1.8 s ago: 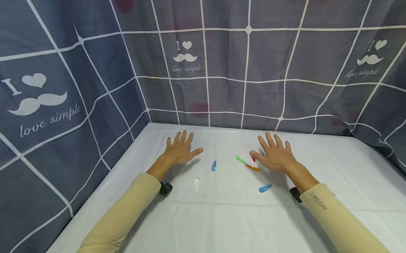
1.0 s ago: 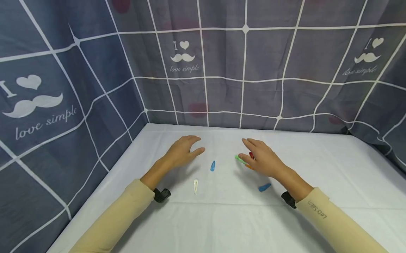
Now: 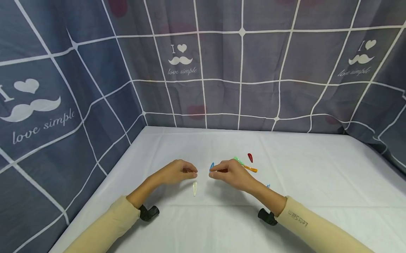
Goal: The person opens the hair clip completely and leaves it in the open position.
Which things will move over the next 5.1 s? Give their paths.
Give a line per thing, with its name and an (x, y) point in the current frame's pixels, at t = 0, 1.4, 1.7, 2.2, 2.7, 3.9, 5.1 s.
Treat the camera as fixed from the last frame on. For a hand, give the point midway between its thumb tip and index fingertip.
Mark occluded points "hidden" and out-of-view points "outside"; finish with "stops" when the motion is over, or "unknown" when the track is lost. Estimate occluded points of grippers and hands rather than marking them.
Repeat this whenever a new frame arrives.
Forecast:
cream hair clip: (195, 188) (195, 188) (196, 188) (198, 190) (199, 191) (199, 190) (201, 177)
left hand: (195, 176) (195, 192) (194, 190) (194, 192) (194, 193) (191, 192) (196, 181)
right hand: (209, 176) (197, 195) (197, 195) (198, 196) (201, 195) (200, 194) (202, 183)

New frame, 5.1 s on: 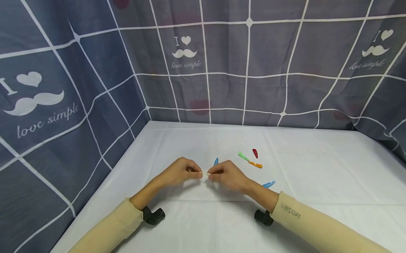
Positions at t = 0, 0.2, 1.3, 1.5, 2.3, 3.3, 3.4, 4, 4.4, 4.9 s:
cream hair clip: (206, 173) (206, 170) (211, 162) (211, 163) (212, 164) (212, 162) (212, 162) (212, 163) (211, 163) (209, 169)
left hand: (200, 177) (202, 175) (207, 165) (207, 166) (208, 168) (208, 166) (208, 166) (208, 166) (206, 166) (204, 171)
right hand: (206, 179) (208, 176) (212, 166) (212, 168) (213, 170) (214, 166) (214, 166) (214, 168) (214, 166) (213, 173)

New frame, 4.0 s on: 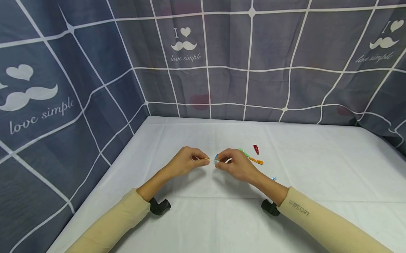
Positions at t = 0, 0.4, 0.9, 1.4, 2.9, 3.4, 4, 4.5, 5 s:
cream hair clip: (212, 160) (211, 160) (210, 166) (210, 167) stops
left hand: (208, 163) (206, 163) (204, 168) (204, 170) (203, 170) (203, 170) (207, 166) (211, 158) (213, 161)
right hand: (214, 166) (214, 163) (213, 170) (213, 171) (213, 173) (214, 172) (216, 168) (216, 156) (217, 158)

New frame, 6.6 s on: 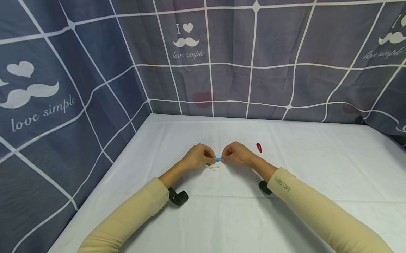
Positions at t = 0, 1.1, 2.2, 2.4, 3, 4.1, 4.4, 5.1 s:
blue hair clip: (218, 160) (218, 157) (222, 166) (224, 167) (225, 167) (225, 168) (225, 170) (221, 172)
left hand: (214, 162) (214, 160) (218, 170) (219, 170) (220, 169) (221, 171) (220, 174) (216, 174)
right hand: (222, 162) (223, 161) (224, 171) (226, 172) (227, 172) (230, 175) (227, 176) (224, 177)

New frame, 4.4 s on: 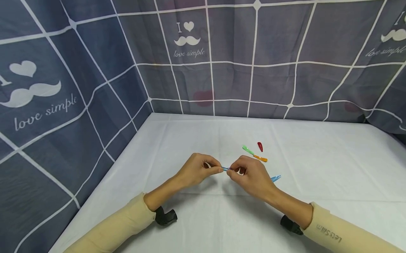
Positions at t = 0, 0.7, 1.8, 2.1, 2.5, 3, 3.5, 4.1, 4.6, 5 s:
blue hair clip: (226, 169) (222, 170) (214, 172) stops
left hand: (221, 173) (217, 173) (208, 175) (205, 175) stops
right hand: (228, 175) (225, 176) (217, 179) stops

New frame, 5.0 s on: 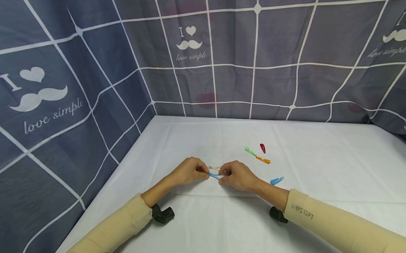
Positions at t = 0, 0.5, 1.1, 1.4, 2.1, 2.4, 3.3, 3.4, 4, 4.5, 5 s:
green hair clip: (250, 151) (250, 151) (250, 151) (250, 151) (250, 151) (251, 151) (250, 151) (250, 151) (246, 151) (239, 162) (237, 166)
left hand: (207, 178) (217, 164) (238, 145) (244, 148) (247, 149) (246, 152) (246, 153) (245, 153) (241, 153) (235, 166) (231, 170)
right hand: (219, 181) (227, 169) (253, 149) (253, 151) (255, 154) (254, 154) (254, 154) (253, 154) (248, 155) (241, 166) (238, 171)

